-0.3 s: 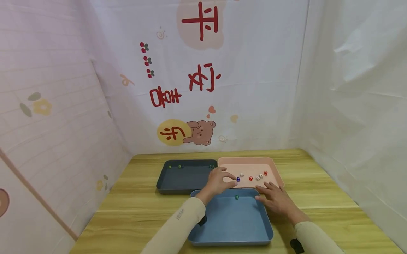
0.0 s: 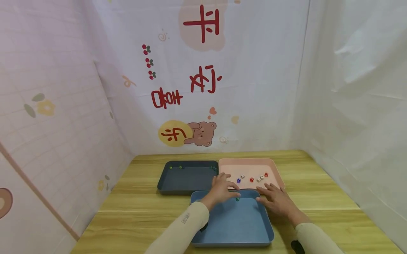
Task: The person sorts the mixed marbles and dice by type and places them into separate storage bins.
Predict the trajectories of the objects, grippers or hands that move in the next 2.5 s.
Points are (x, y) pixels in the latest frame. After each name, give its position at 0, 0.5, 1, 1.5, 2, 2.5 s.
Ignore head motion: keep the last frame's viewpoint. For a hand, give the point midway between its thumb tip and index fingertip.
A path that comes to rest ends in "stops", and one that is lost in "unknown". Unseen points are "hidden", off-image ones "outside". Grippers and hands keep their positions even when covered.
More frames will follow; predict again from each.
left hand: (240, 195) (240, 202) (240, 204) (240, 204) (240, 198) (224, 178)

